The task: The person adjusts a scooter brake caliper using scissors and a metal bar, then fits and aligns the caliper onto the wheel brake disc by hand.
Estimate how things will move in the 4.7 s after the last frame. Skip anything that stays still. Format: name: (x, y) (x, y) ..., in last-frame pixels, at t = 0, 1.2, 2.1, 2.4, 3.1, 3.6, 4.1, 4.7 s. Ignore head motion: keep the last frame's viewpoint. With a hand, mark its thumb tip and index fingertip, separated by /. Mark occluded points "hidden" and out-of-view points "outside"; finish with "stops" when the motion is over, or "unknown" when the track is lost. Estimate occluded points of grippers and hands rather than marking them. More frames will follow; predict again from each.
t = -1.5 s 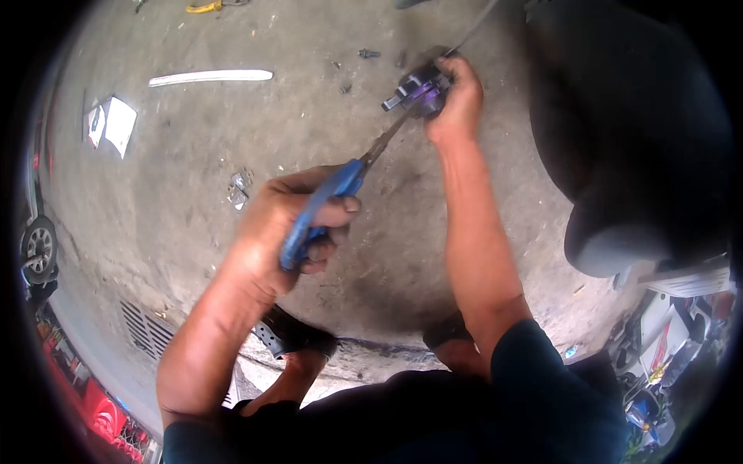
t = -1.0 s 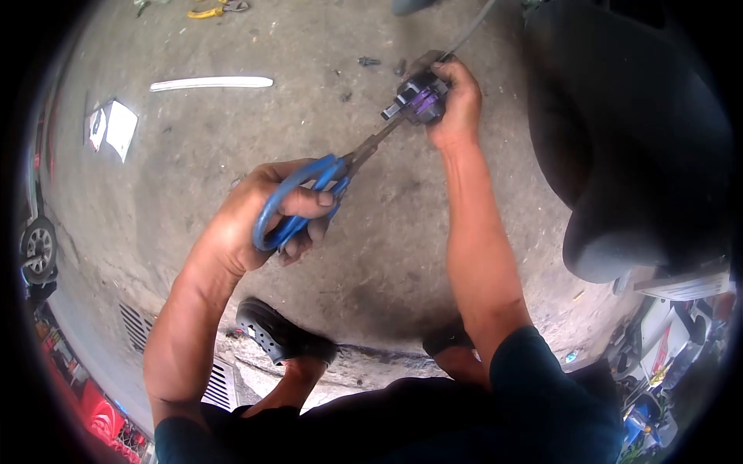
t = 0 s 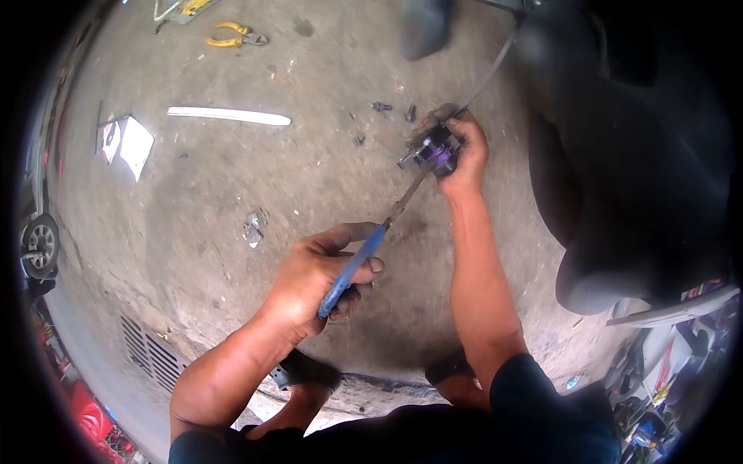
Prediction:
blue-handled scissors: (378, 234) (287, 195) (283, 188) stops
black and purple brake caliper: (438, 150) (436, 143) (486, 162) (502, 130) (536, 120) stops
left hand: (375, 265)/(376, 237) (291, 234)/(276, 196) (481, 190)/(473, 126) (510, 162)/(496, 110) (549, 156)/(530, 119) (545, 155)/(538, 123) (545, 149)/(542, 126) (550, 148)/(540, 124)
right hand: (452, 121)/(439, 114) (449, 114)/(436, 106) (522, 131)/(495, 122) (499, 201)/(509, 184) (476, 213)/(502, 193) stops

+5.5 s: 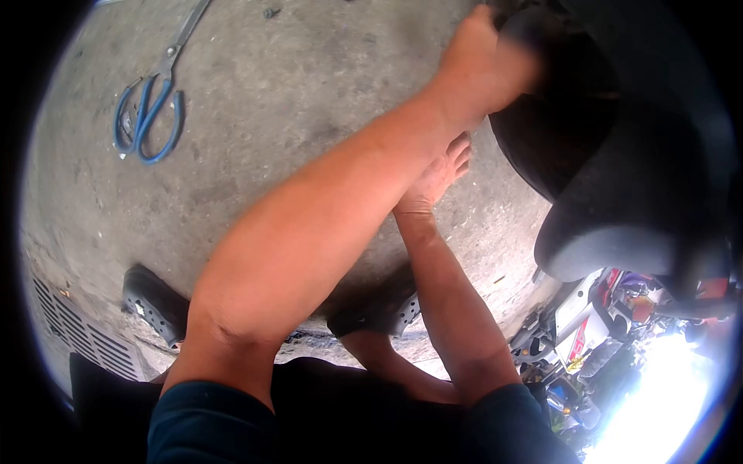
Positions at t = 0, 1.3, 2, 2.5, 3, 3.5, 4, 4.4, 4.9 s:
black and purple brake caliper: (528, 28) (529, 15) (517, 20) (518, 22) (521, 28) (520, 28) (429, 35) (402, 19) (408, 22)
left hand: (532, 60)/(518, 31) (543, 47)/(533, 30) (525, 49)/(502, 19) (525, 51)/(496, 10) (527, 52)/(498, 24) (541, 48)/(521, 25) (414, 80)/(428, 3) (389, 54)/outside (292, 82)/(277, 29)
right hand: (404, 134)/(445, 114) (404, 132)/(442, 113) (392, 141)/(442, 118) (396, 144)/(445, 122) (406, 148)/(444, 132) (399, 145)/(435, 129) (465, 98)/(437, 87) outside (469, 4)/outside

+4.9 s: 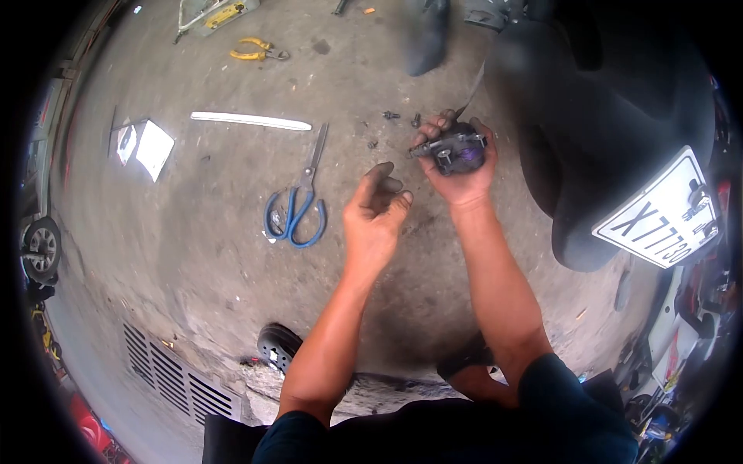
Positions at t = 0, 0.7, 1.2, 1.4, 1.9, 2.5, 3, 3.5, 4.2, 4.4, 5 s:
black and purple brake caliper: (456, 150) (456, 145) (459, 145) (461, 148) (459, 142) (456, 138) (469, 135) (477, 140) stops
left hand: (409, 196)/(390, 165) (418, 161)/(418, 149) (430, 173)/(426, 159) (433, 176)/(428, 161) (436, 169)/(431, 155) (464, 182)/(458, 158) (444, 196)/(437, 165) (459, 186)/(451, 152) (448, 161)/(446, 154) (444, 167)/(443, 155) (465, 187)/(469, 138)
right hand: (483, 125)/(454, 116) (479, 121)/(445, 107) (477, 121)/(443, 112) (484, 121)/(447, 111) (481, 113)/(440, 110) (493, 117)/(451, 117) (488, 110)/(454, 104) stops

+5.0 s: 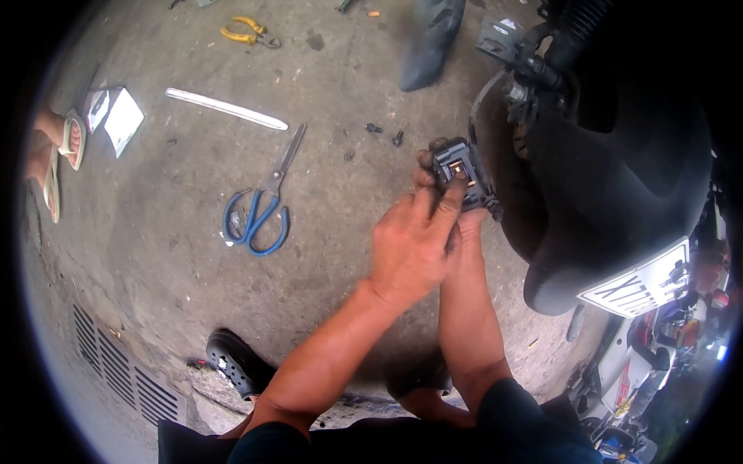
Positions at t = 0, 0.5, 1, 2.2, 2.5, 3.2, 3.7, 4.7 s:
blue-handled scissors: (271, 191) (271, 191) (271, 191) (271, 191) (271, 191) (277, 198) (377, 280) (384, 267)
black and purple brake caliper: (460, 173) (459, 179) (412, 152) (428, 172) (433, 179) (427, 174) (428, 177) (437, 184)
left hand: (446, 221)/(461, 173) (451, 227)/(457, 168) (403, 161)/(391, 144) (365, 176)/(368, 181) (269, 151)/(255, 145) (280, 211)/(287, 194) (374, 306)/(376, 276) (391, 293)/(387, 253)
right hand: (480, 145)/(440, 143) (485, 151)/(447, 144) (459, 126)/(425, 124) (458, 153)/(432, 137) (460, 160)/(433, 139) (454, 158)/(430, 141) (454, 160)/(430, 140) (457, 163)/(439, 145)

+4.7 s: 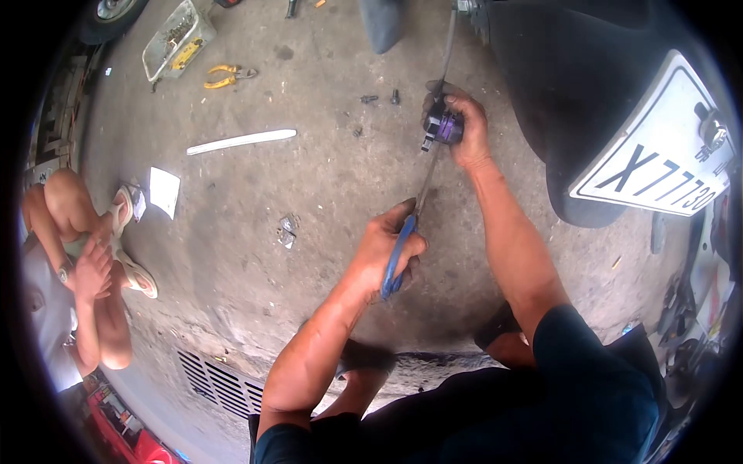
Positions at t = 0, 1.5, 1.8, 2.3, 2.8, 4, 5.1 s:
blue-handled scissors: (411, 220) (411, 209) (408, 206) (409, 204) (409, 204) (434, 210) (413, 210)
left hand: (423, 244)/(417, 206) (424, 230)/(418, 199) (420, 224)/(419, 203) (425, 223)/(425, 204) (422, 221)/(423, 199) (443, 225)/(429, 195) (421, 229)/(419, 195)

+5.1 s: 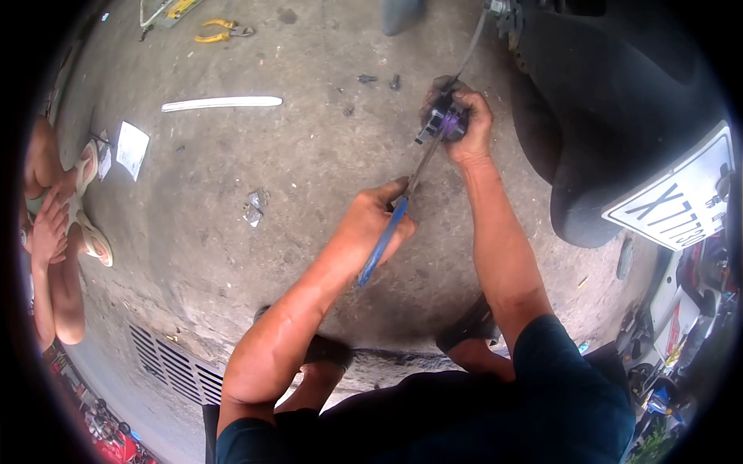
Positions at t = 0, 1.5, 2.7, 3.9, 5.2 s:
blue-handled scissors: (404, 203) (405, 203) (403, 205) (368, 166) (385, 170)
left hand: (408, 225)/(408, 188) (409, 220)/(409, 184) (405, 226)/(407, 190) (395, 164)/(396, 176) (397, 189)/(392, 195)
right hand: (461, 92)/(437, 83) (459, 94)/(436, 83) (457, 93)/(436, 82) (445, 91)/(426, 83) (448, 85)/(427, 74)

